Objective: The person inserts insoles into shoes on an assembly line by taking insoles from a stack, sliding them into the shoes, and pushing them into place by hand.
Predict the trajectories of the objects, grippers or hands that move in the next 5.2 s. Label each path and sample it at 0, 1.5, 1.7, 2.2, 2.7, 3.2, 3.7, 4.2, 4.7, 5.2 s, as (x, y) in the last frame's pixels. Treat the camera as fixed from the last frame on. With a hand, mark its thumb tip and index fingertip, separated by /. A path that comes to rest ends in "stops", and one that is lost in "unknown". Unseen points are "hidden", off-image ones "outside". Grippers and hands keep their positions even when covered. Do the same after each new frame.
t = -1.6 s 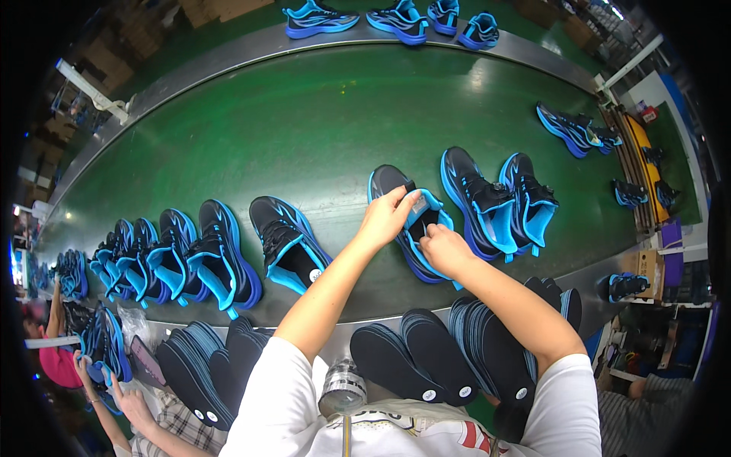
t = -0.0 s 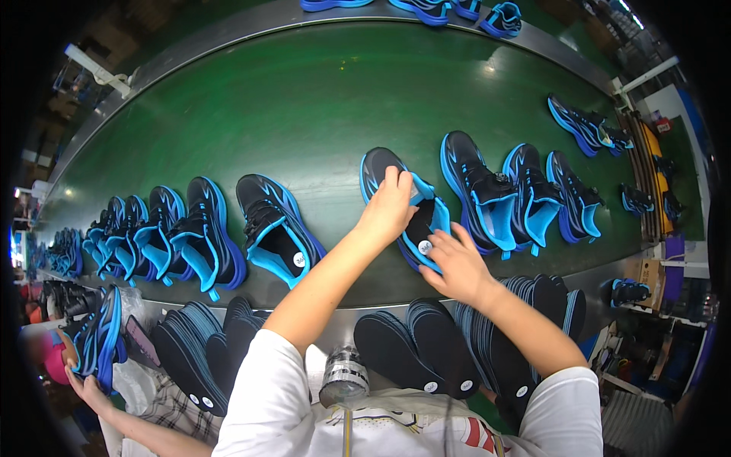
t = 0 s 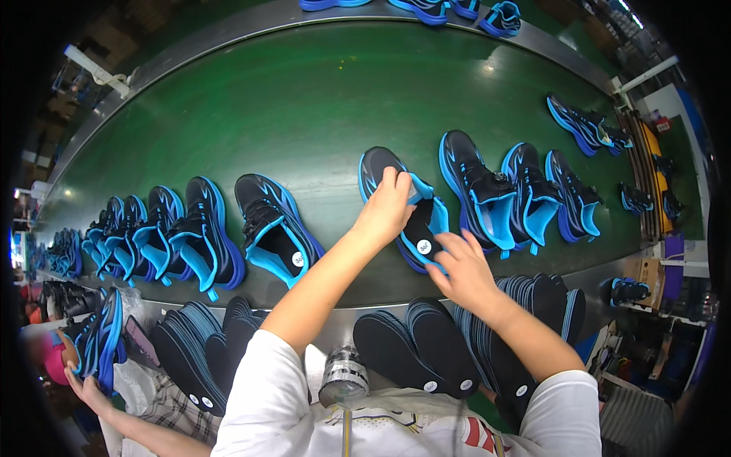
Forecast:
black and blue sneaker: (401, 209) (429, 211) stops
black and blue sneaker: (479, 193) (480, 216) (483, 215) (489, 228) (484, 226) (490, 227) (488, 221) (484, 228) (487, 213) (467, 208)
black insole with blue underside: hidden (534, 270) (496, 228) (507, 238) (503, 234) (508, 240) hidden hidden hidden hidden
left hand: (412, 206)/(408, 185) (487, 181)/(472, 164) (489, 184)/(476, 166) (497, 204)/(492, 181) (500, 206)/(483, 201) (508, 211)/(488, 191) (510, 211)/(489, 196) (512, 208)/(493, 204) (523, 211)/(505, 195) (497, 204)/(490, 175)
right hand: (431, 273)/(437, 255) (533, 274)/(534, 275) (498, 244)/(499, 244) (505, 255)/(508, 254) (499, 248)/(503, 252) (504, 268)/(510, 264) (490, 244)/(493, 241) (497, 250)/(492, 237) (479, 236)/(467, 225) (484, 276)/(489, 261)

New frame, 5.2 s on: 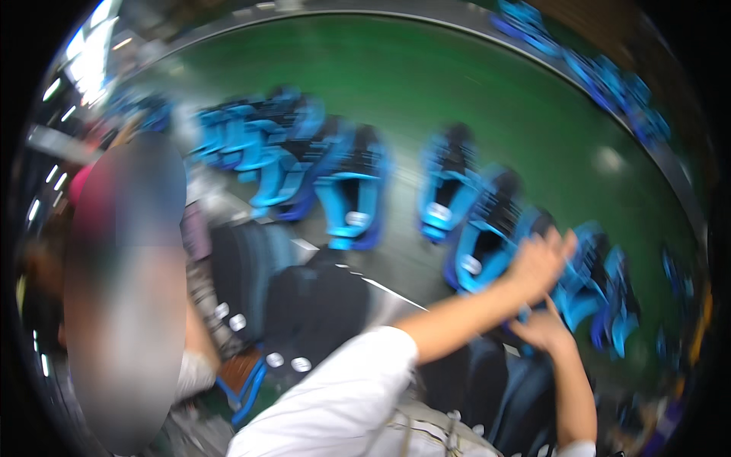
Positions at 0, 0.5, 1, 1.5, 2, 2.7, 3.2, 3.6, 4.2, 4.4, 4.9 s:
black and blue sneaker: (532, 257) (546, 287) (537, 271) stops
black and blue sneaker: (583, 274) (583, 274) (583, 274) (583, 274) (583, 274) (583, 274) (583, 274) (572, 289) (578, 295) (569, 291) (570, 291)
black and blue sneaker: (448, 183) (448, 183) (448, 183) (448, 183) (495, 245) (598, 437) (608, 435) (624, 438) stops
black insole with blue underside: hidden (535, 325) (539, 298) (541, 307) (541, 307) (541, 307) (541, 307) (541, 307) hidden hidden hidden
black insole with blue underside: hidden hidden hidden hidden hidden hidden hidden (545, 419) (613, 365) (596, 351) (581, 305)
left hand: (558, 267)/(565, 238) (537, 308)/(547, 290) (461, 389)/(474, 372) (413, 408)/(429, 399) (428, 392)/(447, 386) (418, 381)/(423, 377) (574, 285)/(593, 266) (597, 270)/(596, 248) (601, 272)/(584, 266) (597, 270)/(582, 256) (594, 274)/(581, 256)
right hand: (515, 324)/(525, 317) (499, 380)/(509, 366) (509, 325)/(522, 281) (447, 305)/(467, 273) (470, 257)/(473, 256) (564, 449)/(568, 451) (583, 456)/(592, 452) (504, 451)/(522, 453) (595, 403)/(603, 398) (590, 380)/(593, 378) (568, 318)/(575, 315)

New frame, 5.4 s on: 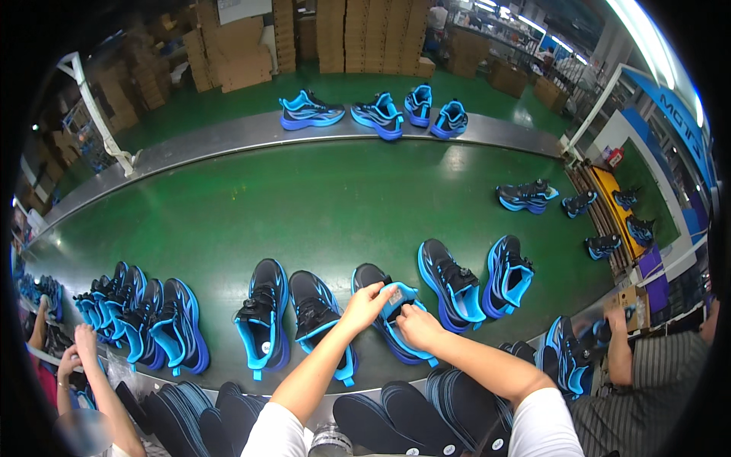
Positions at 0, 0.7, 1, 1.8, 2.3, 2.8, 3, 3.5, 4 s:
black insole with blue underside: (401, 316) (398, 318) (398, 321) (402, 323) (406, 335) (403, 323) (402, 319) (415, 340) (415, 340)
left hand: (393, 289)/(391, 294) (391, 290)/(387, 300) (391, 291)/(386, 301) (391, 291)/(385, 274) (401, 319)/(398, 302) (396, 309)/(394, 293) (392, 310)/(389, 297) (403, 342)/(403, 328) (388, 316)/(384, 296)
right hand: (400, 329)/(404, 328) (399, 333)/(401, 332) (400, 333)/(401, 333) (410, 343)/(410, 338) (427, 377)/(431, 368) (384, 358)/(380, 323) (378, 363)/(388, 323) (431, 395)/(428, 385) (387, 362)/(379, 323)

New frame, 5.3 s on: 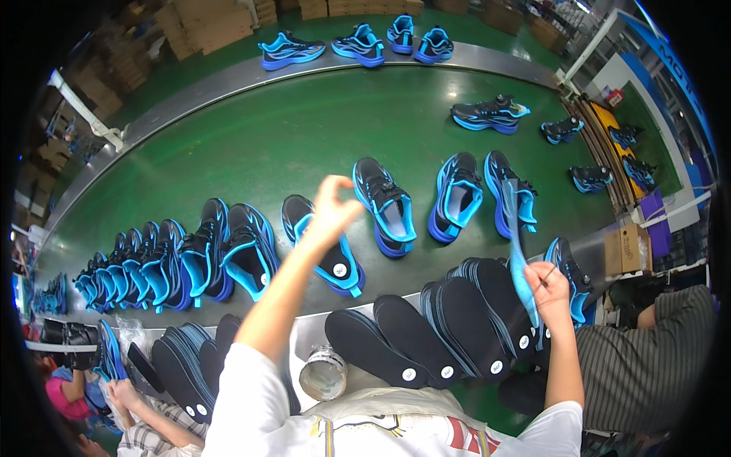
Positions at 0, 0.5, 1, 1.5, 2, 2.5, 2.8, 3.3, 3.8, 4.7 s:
black and blue sneaker: (384, 207) (381, 219) (378, 221) (391, 228) (383, 227) (383, 227) (383, 227) (384, 223) (365, 214) (512, 156)
black insole with blue underside: (520, 254) (396, 233) (390, 224) (475, 255) (512, 296) (542, 304) hidden hidden hidden hidden
left hand: (347, 204)/(342, 183) (371, 182)/(367, 197) (379, 202)/(374, 191) (390, 212)/(382, 200) (363, 230)/(352, 243) (354, 369)/(351, 362) (364, 374)/(362, 358) (382, 365)/(373, 348) (378, 354)/(367, 341) (376, 364)/(368, 354)
right hand: (522, 273)/(523, 271) (392, 231)/(401, 235) (395, 233)/(403, 234) (502, 290)/(507, 286) (519, 336)/(531, 315) (550, 338)/(560, 323) outside (406, 262)/(418, 228) (386, 241)/(399, 231) (505, 163)/(518, 162)

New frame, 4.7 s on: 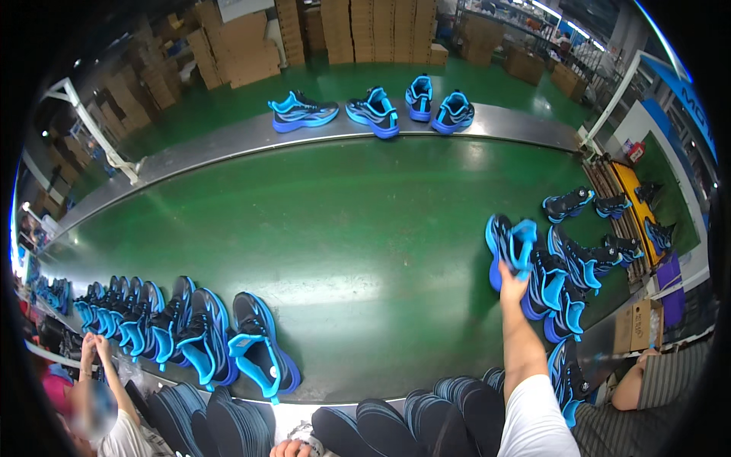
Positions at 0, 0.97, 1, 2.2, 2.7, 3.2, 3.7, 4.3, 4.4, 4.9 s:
black and blue sneaker: (568, 377) (568, 377) (568, 377) (568, 377) (568, 377) (568, 377) (568, 377) (575, 364) (581, 367) (555, 275)
black and blue sneaker: (509, 251) hidden hidden (466, 309) (466, 309) (466, 309) (466, 309) (463, 306) (456, 308) (362, 312)
black and blue sneaker: (452, 113) (486, 122) (487, 125) (443, 170) (496, 258) (437, 349) (399, 370) (488, 299) stops
left hand: (314, 455)/(306, 446) (327, 423)/(316, 409) (327, 423)/(316, 409) (328, 430)/(316, 415) (330, 438)/(315, 422) (435, 422)/(461, 408) (417, 345)/(418, 318) (487, 348)/(481, 332) (481, 358)/(470, 342) (372, 354)/(356, 341)
right hand: (498, 262)/(516, 258) (471, 137)/(485, 137) (475, 140)/(488, 140) (452, 191)/(459, 198) (535, 182)/(532, 164) (482, 329)/(486, 304) (593, 372)/(607, 360) (570, 396)/(577, 393) (583, 390)/(589, 387) (587, 334)/(589, 327)

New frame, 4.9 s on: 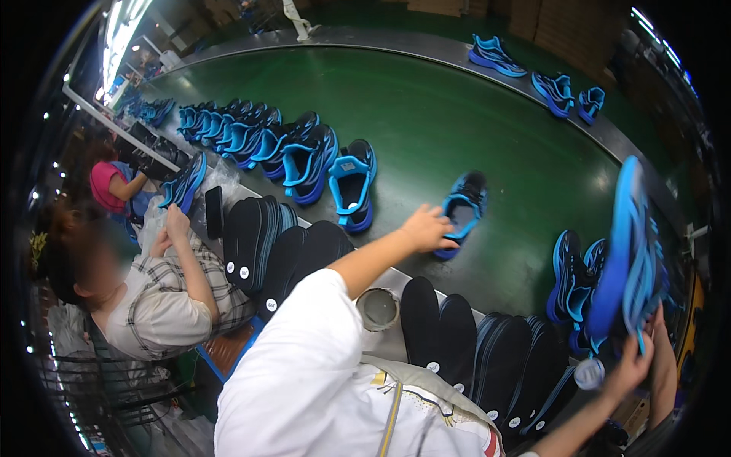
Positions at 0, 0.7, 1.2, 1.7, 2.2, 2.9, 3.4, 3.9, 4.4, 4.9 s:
black and blue sneaker: (353, 185) (355, 176) (388, 185) (329, 155) stops
black and blue sneaker: (628, 257) (521, 235) (521, 235) (521, 235) (521, 235) (521, 235) (528, 230) (488, 214) (517, 240) (443, 194)
black and blue sneaker: (460, 215) (394, 185) (424, 202) (419, 218) (347, 294) (357, 307) (400, 308) stops
black and blue sneaker: (567, 278) (567, 278) (567, 278) (567, 278) (567, 278) (567, 278) (567, 278) (567, 278) (547, 268) (473, 222)
left hand: (451, 249)/(442, 233) (391, 226)/(391, 208) (394, 237)/(394, 216) (352, 180)/(353, 157) (338, 307)/(354, 259) (327, 316)/(340, 296) (515, 271)/(523, 248) (477, 263)/(509, 258) (527, 312)/(530, 287) (463, 257)/(461, 235)
right hand: (627, 337)/(630, 334) (481, 266)/(490, 242) (416, 241)/(431, 228) (420, 243)/(433, 245) (320, 332)/(335, 322) (365, 370)/(369, 330) (418, 367)/(433, 345) (418, 368)/(435, 342) (420, 376)/(441, 347) (428, 363)/(454, 345)

